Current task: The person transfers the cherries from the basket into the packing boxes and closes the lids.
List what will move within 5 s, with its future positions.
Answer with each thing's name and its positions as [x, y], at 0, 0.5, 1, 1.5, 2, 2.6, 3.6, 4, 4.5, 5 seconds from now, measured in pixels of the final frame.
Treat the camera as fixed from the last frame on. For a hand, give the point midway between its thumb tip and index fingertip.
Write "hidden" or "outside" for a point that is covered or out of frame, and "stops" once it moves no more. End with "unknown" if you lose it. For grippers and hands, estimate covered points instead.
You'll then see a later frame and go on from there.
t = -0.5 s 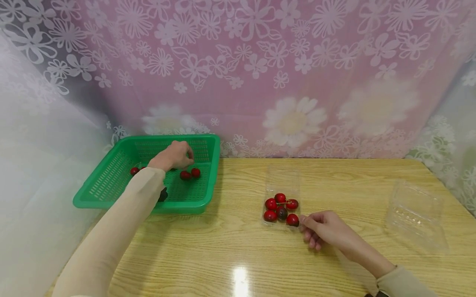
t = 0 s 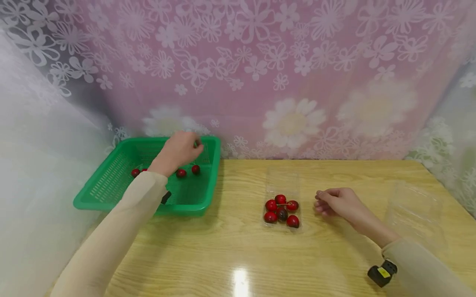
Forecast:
left hand: [209, 150] [259, 209] [266, 230] [269, 233] [270, 232] [272, 228] [268, 212] [271, 217] [270, 220] [271, 224]
right hand: [319, 196] [305, 181] [304, 175] [303, 170] [307, 166] [309, 168] [306, 188] [304, 195] [309, 205] [307, 223]

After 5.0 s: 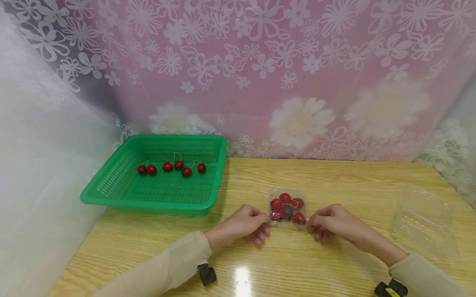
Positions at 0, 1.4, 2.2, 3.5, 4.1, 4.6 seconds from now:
left hand: [275, 223] [276, 223] [274, 225] [275, 225] [273, 223] [270, 241]
right hand: [312, 223] [311, 226] [310, 227] [310, 227] [301, 213] [298, 208]

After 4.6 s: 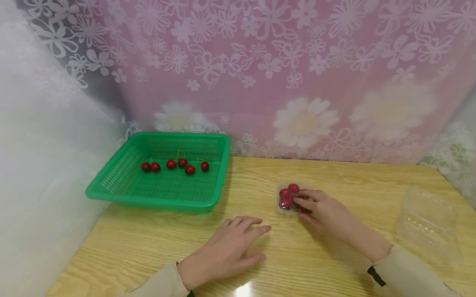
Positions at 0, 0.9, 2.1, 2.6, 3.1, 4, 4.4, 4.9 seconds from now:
clear plastic clamshell box: [294, 200] [323, 169] stops
clear plastic clamshell box: [429, 224] [429, 224] [429, 224] [392, 241] [364, 253] [310, 224] [303, 211] [301, 207]
pair of red cherries: [198, 168] [198, 168] [198, 168] [198, 168] [198, 173] [191, 177] [188, 178] [188, 180]
left hand: [273, 240] [274, 247] [208, 164] [201, 172] [200, 181] [196, 184] [194, 168] [193, 170]
right hand: [301, 208] [327, 176] unknown

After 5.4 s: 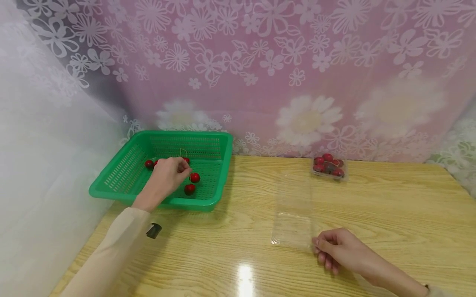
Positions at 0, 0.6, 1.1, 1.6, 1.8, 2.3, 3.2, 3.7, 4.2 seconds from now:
pair of red cherries: [193, 182] [191, 179] [205, 169] [229, 174] [243, 183] [277, 210] [294, 230] [300, 227] [299, 226]
left hand: [195, 170] [192, 168] [200, 159] [222, 164] [235, 173] [268, 204] [286, 219] [288, 224] [287, 227]

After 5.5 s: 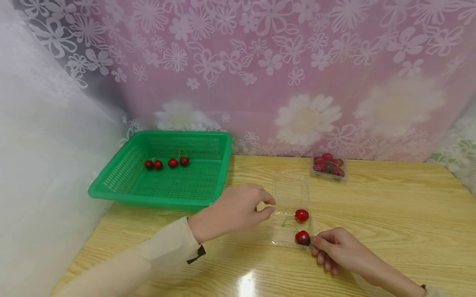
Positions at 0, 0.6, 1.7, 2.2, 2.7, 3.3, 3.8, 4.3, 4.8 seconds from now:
pair of red cherries: [178, 162] [178, 162] [181, 162] [179, 162] [184, 165] [189, 165] [183, 162] stops
left hand: [278, 207] [221, 135] [190, 159] [187, 156] [191, 154] [191, 154] [191, 153] [190, 156] [189, 151]

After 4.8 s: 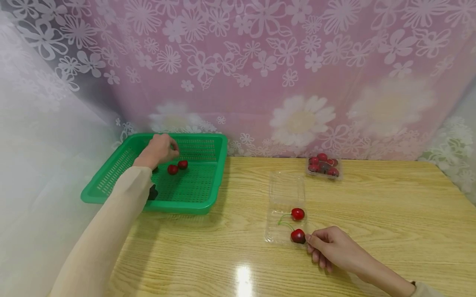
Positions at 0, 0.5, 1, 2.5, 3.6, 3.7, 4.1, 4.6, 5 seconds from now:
pair of red cherries: [178, 167] [182, 158] [187, 146] [235, 176] [278, 214] [279, 219] [280, 228] [279, 231] [280, 233]
left hand: [184, 153] [185, 145] [187, 132] [235, 162] [272, 202] [275, 206] [278, 213] stops

